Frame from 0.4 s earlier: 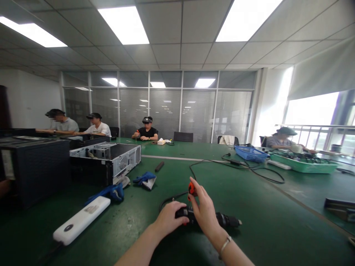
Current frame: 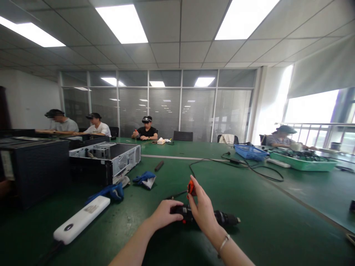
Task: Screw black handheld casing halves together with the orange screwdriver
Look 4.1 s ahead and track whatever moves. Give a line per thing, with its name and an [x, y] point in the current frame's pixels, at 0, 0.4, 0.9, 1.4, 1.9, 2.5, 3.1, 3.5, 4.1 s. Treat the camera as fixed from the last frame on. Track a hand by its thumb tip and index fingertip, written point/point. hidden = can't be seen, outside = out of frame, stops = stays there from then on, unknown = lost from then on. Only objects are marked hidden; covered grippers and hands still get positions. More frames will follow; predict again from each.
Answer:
orange-handled screwdriver: [191, 188] [191, 188] [190, 190] [191, 192] [190, 193] [186, 195] [185, 195] [181, 192] [178, 195]
black plastic casing half: [199, 212] [199, 212] [200, 213] [201, 213] [201, 213] [202, 213] [202, 214] [206, 213] [205, 214]
left hand: [183, 220]/[186, 206] [179, 220]/[182, 207] [180, 220]/[181, 208] [184, 220]/[185, 212] [183, 222]/[182, 205] [184, 222]/[184, 208] [182, 225]/[185, 210] [183, 219]/[183, 212] [183, 219]/[182, 214]
right hand: [192, 195]/[192, 177] [192, 195]/[192, 177] [190, 195]/[190, 178] [190, 199]/[192, 184] [189, 200]/[193, 184] [186, 203]/[187, 187] [185, 203]/[187, 186] [182, 199]/[180, 182] [181, 203]/[178, 185]

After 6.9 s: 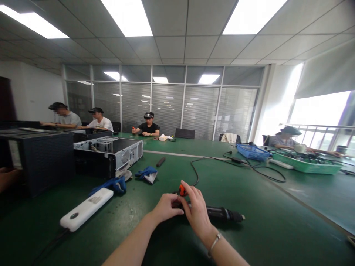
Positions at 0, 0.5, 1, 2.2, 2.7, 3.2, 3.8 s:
orange-handled screwdriver: [182, 191] [183, 193] [175, 243] [196, 225] stops
black corded electric driver body: [211, 212] [213, 213] [209, 212] hidden [295, 211] stops
black plastic casing half: [208, 210] [207, 210] [201, 208] hidden [283, 201] [287, 195] [242, 197]
left hand: [185, 214]/[185, 208] [184, 213]/[185, 207] [184, 217]/[186, 206] [178, 211]/[180, 205] [180, 211]/[182, 208] [186, 213]/[187, 212] [189, 219]/[187, 221]
right hand: [184, 197]/[182, 182] [189, 205]/[193, 190] [192, 254]/[178, 239] unknown

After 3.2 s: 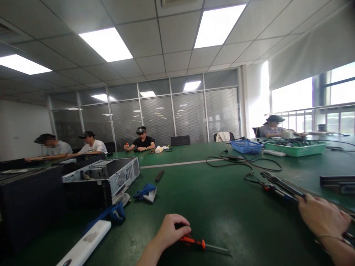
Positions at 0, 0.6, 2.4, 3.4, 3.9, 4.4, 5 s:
black corded electric driver body: [294, 200] [294, 200] hidden [205, 218] [203, 217] [202, 215] [200, 220]
black plastic casing half: [284, 185] [245, 197] [199, 232] [203, 236] [198, 216] [196, 211] [196, 218]
left hand: [190, 230]/[191, 228] [193, 236]/[192, 239] [188, 246]/[187, 226] [190, 249]/[189, 227] [188, 225]/[188, 210] [185, 218]/[184, 202] [188, 234]/[186, 216]
right hand: [294, 193]/[297, 199] [255, 205]/[257, 201] unknown

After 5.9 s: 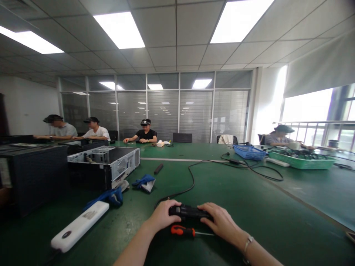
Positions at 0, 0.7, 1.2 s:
orange-handled screwdriver: [186, 231] [179, 233] [176, 232]
right hand: [204, 220]/[198, 211] [188, 245]/[179, 239] [195, 233]/[186, 233]

